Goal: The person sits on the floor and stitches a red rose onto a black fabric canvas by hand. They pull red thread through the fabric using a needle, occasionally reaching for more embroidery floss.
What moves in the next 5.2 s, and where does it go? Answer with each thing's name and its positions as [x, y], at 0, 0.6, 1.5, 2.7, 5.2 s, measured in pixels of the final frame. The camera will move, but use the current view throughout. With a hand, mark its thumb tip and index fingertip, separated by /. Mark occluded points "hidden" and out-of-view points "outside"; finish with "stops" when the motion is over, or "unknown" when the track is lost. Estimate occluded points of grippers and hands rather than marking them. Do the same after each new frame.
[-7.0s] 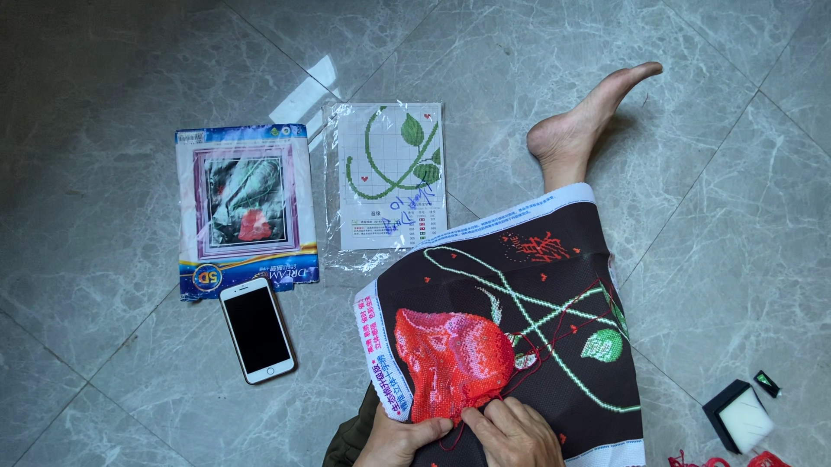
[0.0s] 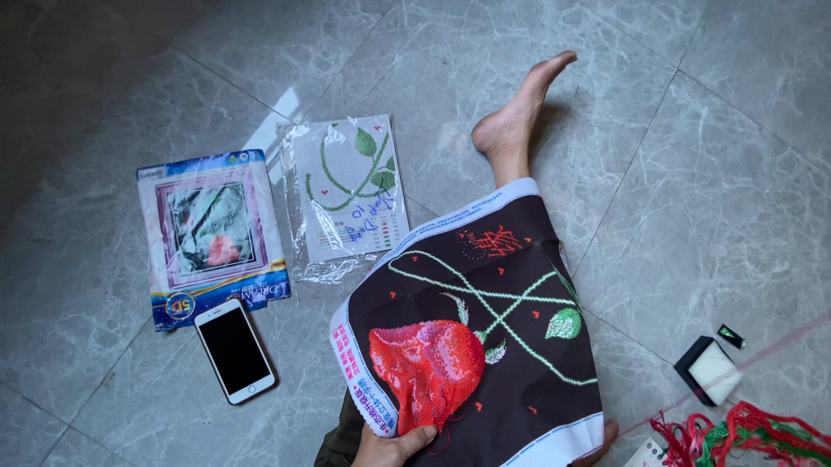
needle with red thread: hidden [503, 369] [488, 290] [519, 399] hidden
left hand: [435, 429]/[420, 388] [430, 427]/[409, 389] [434, 426]/[415, 389] [422, 421]/[406, 385] [428, 373]/[410, 336]

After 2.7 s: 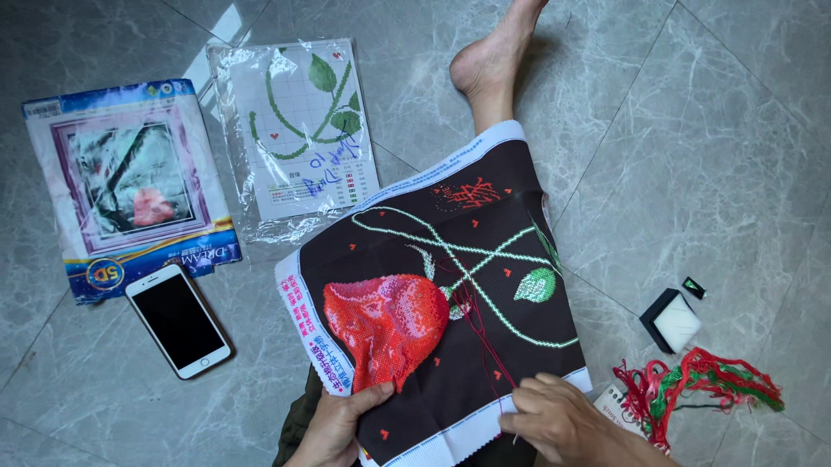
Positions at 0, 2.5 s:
left hand: [392, 387]/[376, 348] [398, 343]/[378, 301]

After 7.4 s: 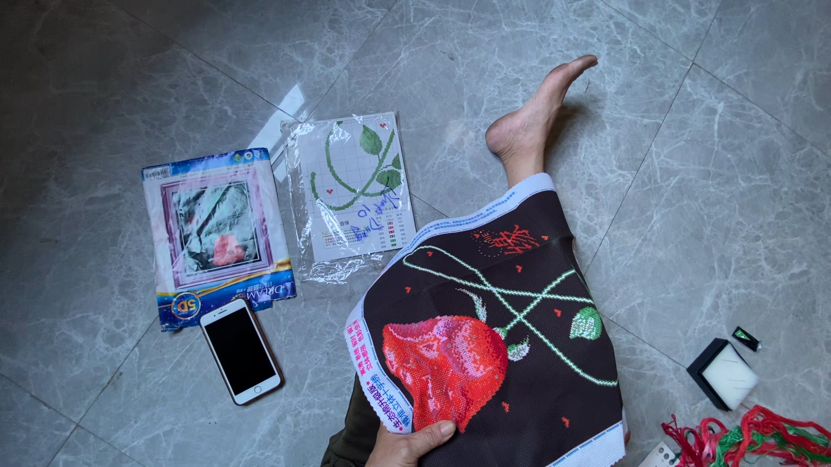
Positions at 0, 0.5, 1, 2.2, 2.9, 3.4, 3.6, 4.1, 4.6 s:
needle with red thread: hidden hidden hidden [479, 347] [604, 208] [713, 211] [628, 237] [502, 327] [509, 327]
left hand: [452, 424]/[439, 379] [447, 424]/[432, 381] [436, 418]/[425, 374] [435, 419]/[423, 378] [435, 419]/[420, 379] [436, 419]/[420, 380] [433, 417]/[416, 379] [434, 419]/[421, 379] [435, 420]/[424, 385]

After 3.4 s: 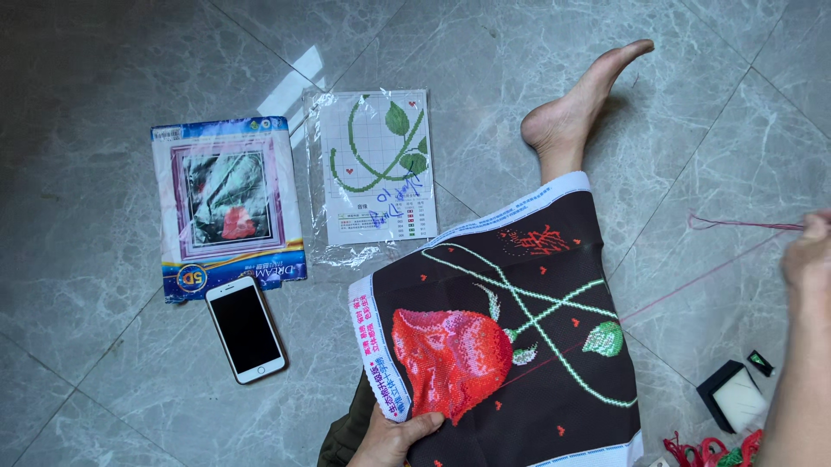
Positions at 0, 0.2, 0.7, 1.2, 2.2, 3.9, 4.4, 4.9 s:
needle with red thread: [753, 231] [666, 252] [523, 334] [529, 335] [530, 335] hidden hidden hidden
left hand: [442, 417]/[427, 374] [439, 415]/[423, 372] [440, 417]/[429, 373] [441, 418]/[431, 379] [440, 417]/[430, 379] [454, 432]/[435, 386] [458, 433]/[445, 386] [436, 414]/[415, 366]
right hand: [798, 218]/[814, 207] [652, 267]/[683, 261] [463, 403]/[466, 405] [480, 420]/[459, 414] [474, 431]/[455, 407] unknown

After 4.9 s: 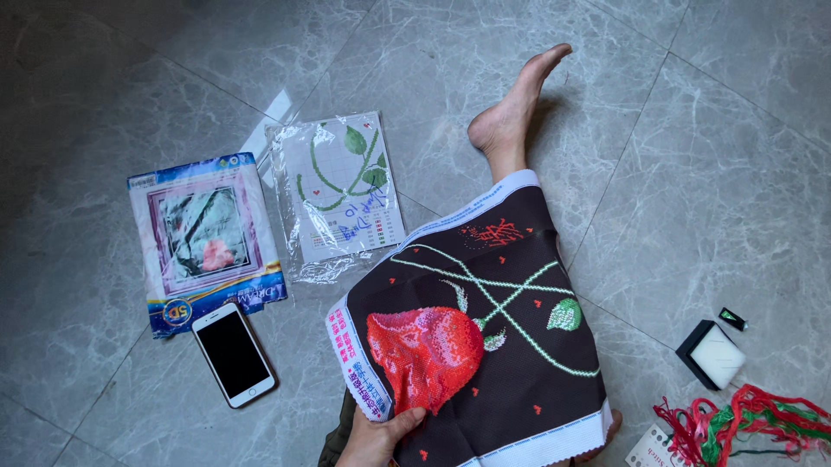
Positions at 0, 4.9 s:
left hand: [423, 411]/[400, 370] [439, 404]/[424, 369]

